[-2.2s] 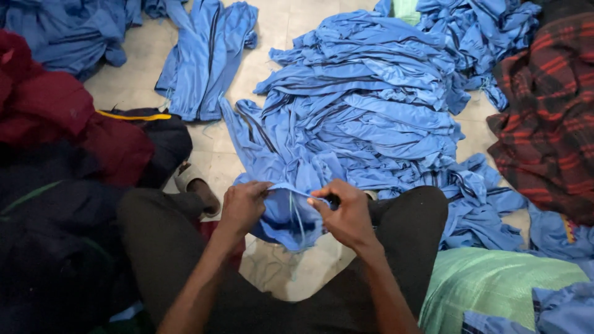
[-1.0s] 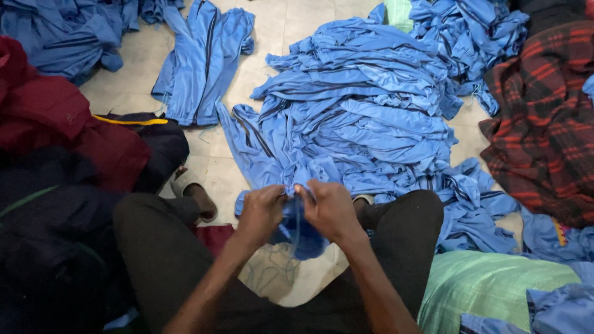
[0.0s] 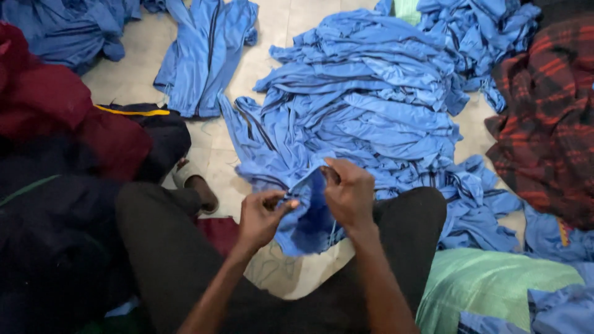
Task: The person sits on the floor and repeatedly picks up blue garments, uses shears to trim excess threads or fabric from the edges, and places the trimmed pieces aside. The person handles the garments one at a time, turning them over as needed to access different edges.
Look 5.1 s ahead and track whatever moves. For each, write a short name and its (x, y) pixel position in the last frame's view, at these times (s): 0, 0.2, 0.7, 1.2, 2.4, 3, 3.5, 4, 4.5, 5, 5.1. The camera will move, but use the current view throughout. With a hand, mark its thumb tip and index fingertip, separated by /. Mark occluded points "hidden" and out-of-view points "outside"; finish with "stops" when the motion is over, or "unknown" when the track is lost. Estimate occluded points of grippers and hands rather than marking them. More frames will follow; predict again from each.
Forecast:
blue track pants with drawstring: (295, 199) (288, 203) (283, 197) (288, 203) (295, 194) (290, 204) (302, 193) (290, 210) (283, 184) (295, 215) (295, 215)
left hand: (295, 201)/(289, 199) (296, 215)/(291, 214) (295, 209)/(298, 209) (269, 191)/(280, 181) (283, 171)/(286, 166) (259, 190)/(267, 183) (282, 193)/(281, 187) (286, 195)/(288, 188) (270, 142)/(274, 144) (295, 194)/(293, 196) (278, 196)/(279, 191)
right hand: (322, 168)/(324, 162) (318, 165)/(321, 160) (290, 188)/(293, 191) (288, 200)/(307, 174) (313, 178)/(320, 172) (307, 187)/(315, 186) (333, 166)/(339, 158) (297, 190)/(300, 185) (309, 163)/(310, 154) (305, 186)/(309, 186) (308, 194)/(312, 198)

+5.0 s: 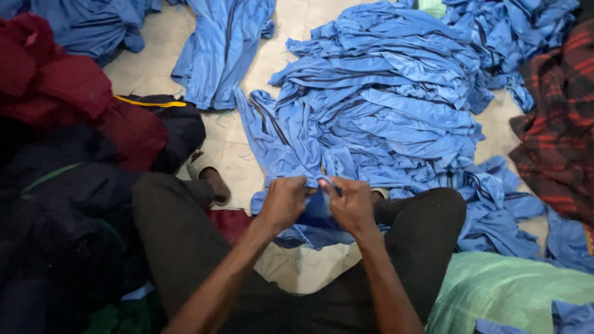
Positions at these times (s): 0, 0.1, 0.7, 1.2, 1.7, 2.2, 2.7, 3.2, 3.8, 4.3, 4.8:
blue track pants with drawstring: (306, 212) (306, 212) (318, 195) (302, 204) (322, 196) (291, 202) (317, 199) (302, 205) (312, 196) (304, 211) (305, 204)
left hand: (307, 191)/(305, 193) (289, 191)/(290, 186) (309, 180)/(311, 180) (303, 174)/(303, 174) (317, 193)/(315, 197) (270, 178)/(277, 167) (317, 194)/(316, 192) (300, 193)/(302, 189) (305, 199)/(306, 207) (313, 208)/(308, 217) (323, 232)/(309, 183)
right hand: (318, 183)/(322, 184) (321, 191)/(324, 195) (331, 157)/(342, 159) (311, 192)/(332, 173) (337, 158)/(352, 162) (314, 205)/(320, 202) (335, 163)/(352, 158) (317, 195)/(326, 198) (339, 168)/(351, 166) (318, 188)/(328, 183) (315, 182)/(324, 179)

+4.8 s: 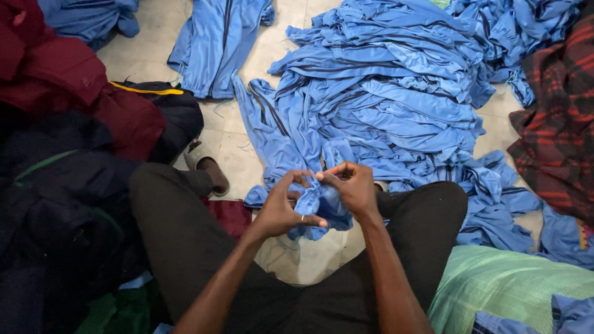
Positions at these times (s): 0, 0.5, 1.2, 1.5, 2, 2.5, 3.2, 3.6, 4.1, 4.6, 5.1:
blue track pants with drawstring: (306, 197) (305, 180) (290, 169) (263, 155) (259, 149) (244, 136) (266, 149) (290, 162) (295, 153) (269, 155) (278, 157)
thin metal threading needle: (303, 217) (305, 195) (288, 225) (280, 240) (336, 216) (304, 219) hidden hidden hidden (287, 157) (337, 146)
left hand: (325, 225)/(311, 175) (314, 196)/(299, 170) (270, 135)/(266, 119) (230, 103)/(222, 100) (210, 103)/(205, 104) (183, 71)/(180, 76) (226, 101)/(222, 95) (236, 158)/(231, 153) (307, 159)/(291, 145) (286, 137)/(286, 146) (299, 151)/(289, 146)
right hand: (317, 174)/(326, 172) (302, 202)/(313, 205) (279, 214)/(291, 226) (285, 258)/(303, 274) (354, 242)/(353, 238) (327, 211)/(318, 229) (292, 140)/(298, 137) (352, 105)/(359, 114) (323, 101)/(322, 113) (287, 161)/(288, 154) (333, 150)/(330, 145)

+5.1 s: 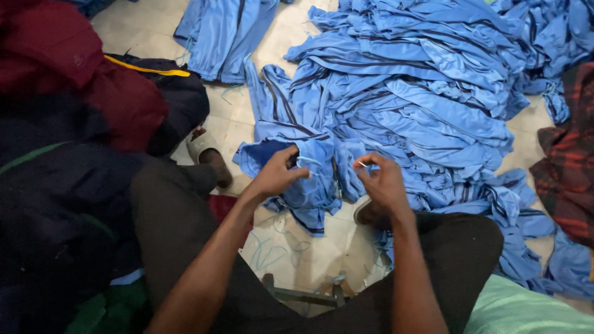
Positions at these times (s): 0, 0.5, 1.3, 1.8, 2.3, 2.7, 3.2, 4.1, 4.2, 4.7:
blue track pants with drawstring: (295, 174) (306, 175) (296, 173) (304, 176) (314, 177) (304, 179) (297, 171) (288, 138) (285, 141) (272, 162)
large metal shears: (336, 181) (336, 181) (336, 181) (336, 181) hidden hidden hidden (328, 186) (328, 180) (320, 198)
thin metal threading needle: (362, 165) (345, 173) (317, 187) hidden hidden hidden (325, 179) hidden hidden hidden
left hand: (320, 171)/(308, 162) (303, 168)/(306, 181) (295, 192)/(286, 184) (287, 206)/(290, 206) (290, 232)/(309, 225) (320, 191)/(319, 191) (299, 185)/(282, 134) (290, 146)/(279, 115) (290, 146)/(275, 115) (279, 138)/(253, 115)
right hand: (356, 170)/(354, 164) (364, 157)/(370, 168) (301, 200)/(312, 170) (356, 152)/(365, 160) (385, 142)/(394, 149) (327, 157)/(341, 153) (322, 181)/(320, 182) (327, 191)/(330, 194) (326, 183)/(326, 187) (337, 215)/(316, 234)

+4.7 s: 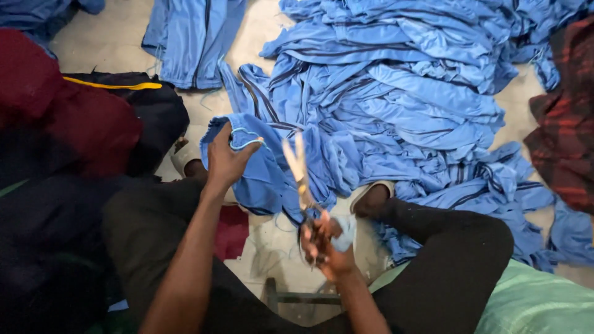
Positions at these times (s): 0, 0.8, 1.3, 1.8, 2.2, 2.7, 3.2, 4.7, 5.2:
blue track pants with drawstring: (255, 167) (252, 182) (256, 185) (258, 186) (255, 178) (267, 174) (271, 177) (304, 226) (301, 224)
large metal shears: (306, 199) (287, 196) (283, 197) (291, 194) (316, 185) (326, 191) (312, 182) stops
left hand: (258, 143)/(230, 122) (268, 176)/(245, 129) (274, 160)/(271, 156) (278, 163)/(277, 156) (295, 202)/(297, 193) (265, 176)/(268, 141) (287, 224)/(307, 198) (299, 224)/(289, 202) (297, 218)/(292, 200)
right hand: (325, 215)/(306, 237) (298, 205)/(287, 230) (284, 214)/(281, 235) (295, 209)/(283, 229) (295, 200)/(300, 221) (319, 205)/(323, 214) (323, 169)/(323, 173) (323, 182)/(327, 197) (322, 181)/(328, 197)

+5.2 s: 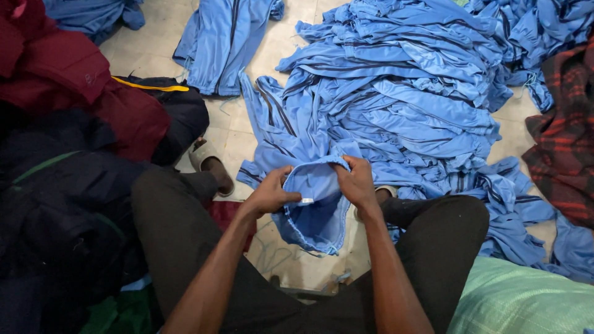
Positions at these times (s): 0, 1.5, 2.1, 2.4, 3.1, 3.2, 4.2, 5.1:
blue track pants with drawstring: (311, 199) (299, 203) (251, 13) (223, 34) stops
thin metal threading needle: hidden hidden hidden hidden (319, 207) (318, 205) (313, 187) (319, 193)
left hand: (307, 194)/(303, 179) (311, 190)/(316, 168) outside unknown
right hand: (331, 163)/(336, 177) (332, 197)/(322, 167) outside (237, 18)/(236, 34) (318, 212)/(320, 209) (316, 212)/(319, 208) (313, 187)/(315, 185) (326, 186)/(318, 185)

